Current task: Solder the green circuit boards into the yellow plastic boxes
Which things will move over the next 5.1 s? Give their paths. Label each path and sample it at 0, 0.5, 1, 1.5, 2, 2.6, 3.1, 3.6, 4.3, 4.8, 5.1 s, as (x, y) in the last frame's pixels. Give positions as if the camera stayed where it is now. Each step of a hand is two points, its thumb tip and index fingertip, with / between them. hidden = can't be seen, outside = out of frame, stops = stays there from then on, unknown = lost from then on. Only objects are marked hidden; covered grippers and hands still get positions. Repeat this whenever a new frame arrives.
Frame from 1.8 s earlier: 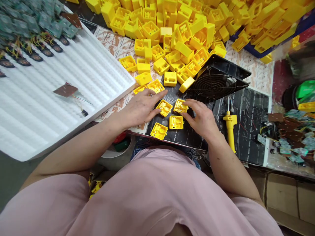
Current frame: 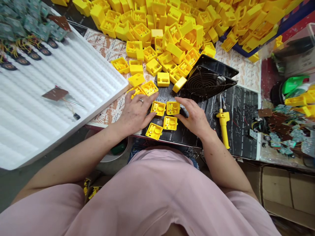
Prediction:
yellow plastic box: (154, 131) (154, 131) (156, 129) (153, 123) stops
yellow plastic box: (149, 88) (149, 88) (149, 88) (149, 89) (151, 90) (152, 90) (136, 100) (142, 98) (143, 104) hidden hidden
yellow plastic box: (135, 92) (135, 92) (135, 92) (135, 93) (134, 98) (130, 114) (130, 115) (133, 118) stops
yellow plastic box: (136, 80) (136, 80) (136, 80) (136, 80) (136, 80) (136, 80) (136, 80) (156, 77) (148, 92) (152, 94) (151, 93)
left hand: (155, 111)/(159, 93) (154, 110)/(156, 92) (155, 134)/(151, 133) (132, 100)/(132, 102) (122, 101)/(127, 101) (128, 118)/(128, 122) (125, 110)/(130, 108) (136, 96)/(137, 92) (137, 95)/(139, 95) (154, 95)/(154, 88) (153, 97)/(156, 94)
right hand: (177, 113)/(173, 99) (175, 113)/(173, 98) (176, 110)/(171, 103) (158, 96)/(156, 94) (158, 93)/(161, 92) (156, 97)/(154, 81) (147, 83)/(141, 79) (158, 82)/(155, 73) (156, 87)/(146, 85) (173, 84)/(170, 92) (173, 92)/(168, 93)

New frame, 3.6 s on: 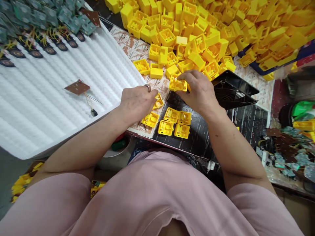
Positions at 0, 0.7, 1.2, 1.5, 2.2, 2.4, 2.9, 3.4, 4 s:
yellow plastic box: (166, 128) (166, 128) (166, 128) (166, 128) (174, 128) (176, 115) (175, 115) (173, 114) (165, 113)
yellow plastic box: (182, 131) (182, 131) (182, 131) (182, 131) (200, 129) (238, 127) (225, 132) (221, 134) (220, 135)
yellow plastic box: (171, 115) (171, 115) (171, 115) (171, 115) (177, 113) (192, 114) (189, 119) (186, 119) (180, 118)
yellow plastic box: (185, 118) (185, 118) (185, 118) (185, 118) (201, 116) (214, 119) (205, 125) (202, 127) (201, 128)
yellow plastic box: (158, 102) (158, 108) hidden hidden hidden hidden hidden hidden hidden
yellow plastic box: (178, 85) (166, 97) (169, 99) (168, 99) stops
left hand: (153, 99)/(153, 95) (155, 99)/(155, 98) (171, 101)/(170, 94) (170, 102)/(172, 99) (175, 136)/(187, 112) (185, 112)/(193, 99) (173, 106)/(189, 110) (171, 104)/(189, 108) (164, 102)/(186, 105)
right hand: (177, 89)/(175, 79) (174, 93)/(164, 89) (191, 93)/(186, 99) (190, 101)/(184, 100) (197, 137)/(201, 105) (257, 130)/(215, 106) (238, 132)/(206, 112) (236, 137)/(206, 114) (238, 137)/(206, 118)

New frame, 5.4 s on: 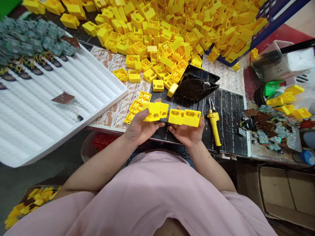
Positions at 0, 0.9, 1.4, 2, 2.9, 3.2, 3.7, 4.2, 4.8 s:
yellow plastic box: (151, 111) (151, 112) (144, 109) (151, 112) (144, 113) (146, 116) (145, 118) (147, 121) (148, 122)
yellow plastic box: (191, 118) (193, 119) (193, 120) (193, 119) (165, 129) stops
yellow plastic box: (163, 110) (164, 111) (160, 110) (164, 111) (159, 110) (163, 114) (179, 109) (181, 110) (181, 111)
left hand: (151, 109)/(158, 96) (150, 110)/(159, 97) (139, 102)/(159, 99) (148, 107)/(159, 97) (137, 110)/(155, 97) (139, 110)/(158, 106) (142, 118)/(156, 107) (143, 122)/(158, 110) (145, 124)/(159, 112)
right hand: (202, 116)/(180, 108) (205, 117)/(180, 108) (203, 118)/(180, 106) (201, 117)/(180, 110) (166, 126)/(169, 106) (161, 122)/(164, 106) (175, 118)/(185, 100) (175, 119)/(185, 103) (175, 121)/(188, 106)

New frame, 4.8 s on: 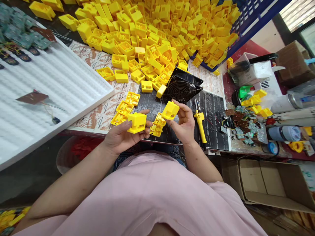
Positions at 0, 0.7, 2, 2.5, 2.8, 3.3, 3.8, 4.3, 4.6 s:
yellow plastic box: (137, 123) (140, 124) (124, 127) (144, 131) (141, 124) (142, 125) (144, 126) stops
yellow plastic box: (170, 111) (185, 110) (225, 96) stops
yellow plastic box: (119, 119) (119, 119) (119, 119) (119, 119) (121, 122) (124, 123) (127, 122) (130, 123) (129, 124)
yellow plastic box: (132, 98) (132, 98) (132, 98) (132, 98) (132, 98) (132, 98) (134, 98) (145, 108) (147, 113)
left hand: (134, 123)/(148, 112) (140, 126)/(152, 109) (119, 121)/(134, 118) (139, 135)/(153, 130) (119, 121)/(128, 111) (117, 127)/(119, 122) (125, 128)/(124, 130) (127, 110)/(129, 102) (126, 111)/(129, 104)
right hand: (164, 121)/(176, 106) (198, 111)/(174, 117) unknown

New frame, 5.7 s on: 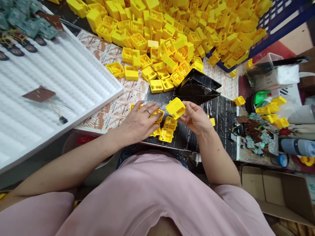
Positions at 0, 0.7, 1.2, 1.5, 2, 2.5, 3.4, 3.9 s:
yellow plastic box: (176, 108) (187, 128) (183, 127) (184, 127) (183, 126) (178, 123) hidden hidden
yellow plastic box: (157, 86) (157, 86) (157, 86) (157, 86) (158, 86) (164, 101) (174, 122) (183, 130)
left hand: (157, 123)/(160, 115) (162, 130)/(165, 112) (163, 142)/(172, 121) (169, 140)/(174, 121) (160, 92)/(155, 81) (160, 94)/(169, 100) (171, 125)/(185, 106) (181, 138)/(189, 108)
right hand: (185, 106)/(178, 105) (186, 133)/(185, 126) (179, 133)/(181, 116) (182, 132)/(177, 122) (178, 132)/(183, 117) (179, 129)/(178, 118) (176, 136)/(174, 119) (188, 141)/(183, 116)

